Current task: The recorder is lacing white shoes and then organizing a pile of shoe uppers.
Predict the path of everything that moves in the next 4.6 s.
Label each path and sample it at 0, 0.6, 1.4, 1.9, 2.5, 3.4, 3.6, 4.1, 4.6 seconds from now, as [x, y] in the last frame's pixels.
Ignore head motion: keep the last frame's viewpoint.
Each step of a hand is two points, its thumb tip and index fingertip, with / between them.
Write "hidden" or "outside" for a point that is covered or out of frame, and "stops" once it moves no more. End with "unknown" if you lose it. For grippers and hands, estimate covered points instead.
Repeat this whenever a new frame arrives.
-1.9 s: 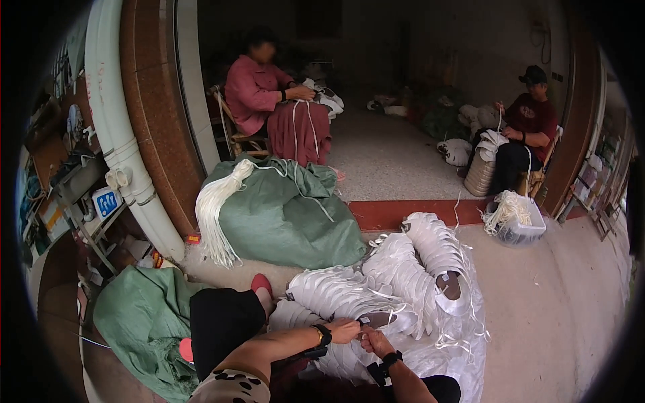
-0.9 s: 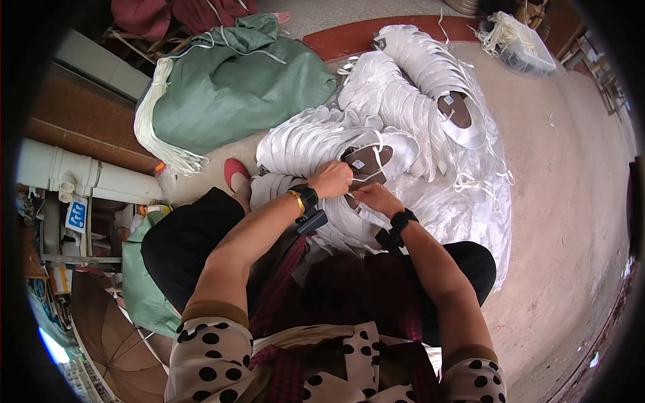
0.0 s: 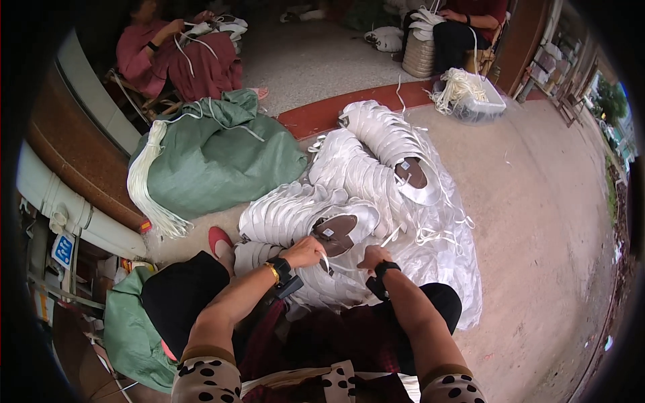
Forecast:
tied bundle of white shoe uppers: [297, 234] [297, 234] [297, 234] [297, 234] [297, 234] [292, 245] [291, 241] [295, 244] [304, 188]
white shoelace: [341, 267] [322, 258] [318, 255] [319, 256] [324, 255] [312, 248] [311, 249] [314, 251] [343, 182]
left hand: [317, 254]/[323, 256] [316, 249]/[315, 249] [313, 249]/[315, 248] [312, 248]/[316, 247] [311, 247]/[313, 248] [242, 241]/[237, 242] [249, 246]/[243, 242] [246, 242]/[244, 236] [252, 119]/[249, 99]
right hand: [359, 264]/[370, 264] [317, 253]/[316, 247] [320, 250]/[318, 250] [318, 245]/[317, 244] [331, 241]/[340, 243] [314, 250]/[319, 250] [310, 253]/[321, 253] [311, 257]/[318, 259] [342, 199]/[349, 205]

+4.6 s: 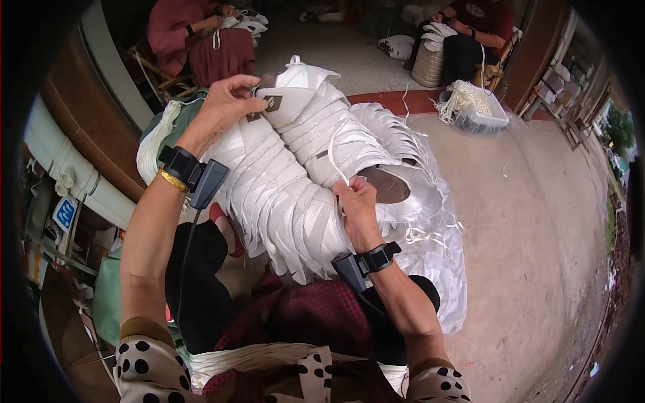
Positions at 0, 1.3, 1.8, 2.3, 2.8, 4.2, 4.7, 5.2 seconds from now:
tied bundle of white shoe uppers: [300, 169] [359, 122] stops
right hand: [334, 185]/[340, 191] outside unknown

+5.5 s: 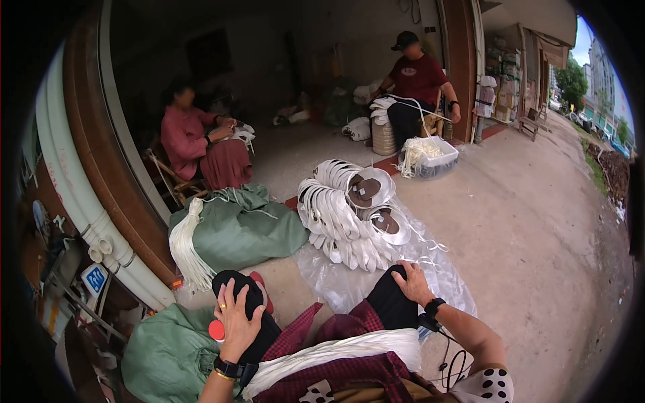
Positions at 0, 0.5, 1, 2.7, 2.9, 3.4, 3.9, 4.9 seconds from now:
left hand: [260, 309]/[246, 288] [240, 281]/[229, 269] [242, 285]/[228, 270] unknown
right hand: [393, 274]/[400, 261] [395, 274]/[401, 262] [396, 274]/[401, 263] [397, 273]/[401, 264] [397, 273]/[401, 262] [396, 274]/[401, 264] [402, 270]/[405, 260] [413, 152]/[408, 153]

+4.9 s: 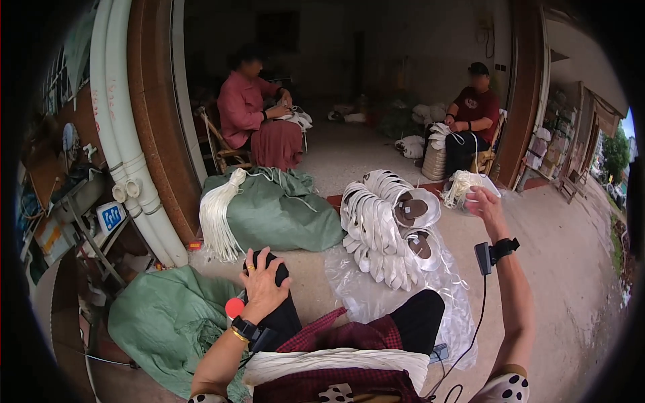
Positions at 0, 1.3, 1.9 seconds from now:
left hand: [286, 284]/[279, 262] [342, 345]/[325, 344] [213, 258]/[224, 249]
right hand: [476, 188]/[469, 187] [367, 343]/[363, 337] [445, 267]/[436, 261]

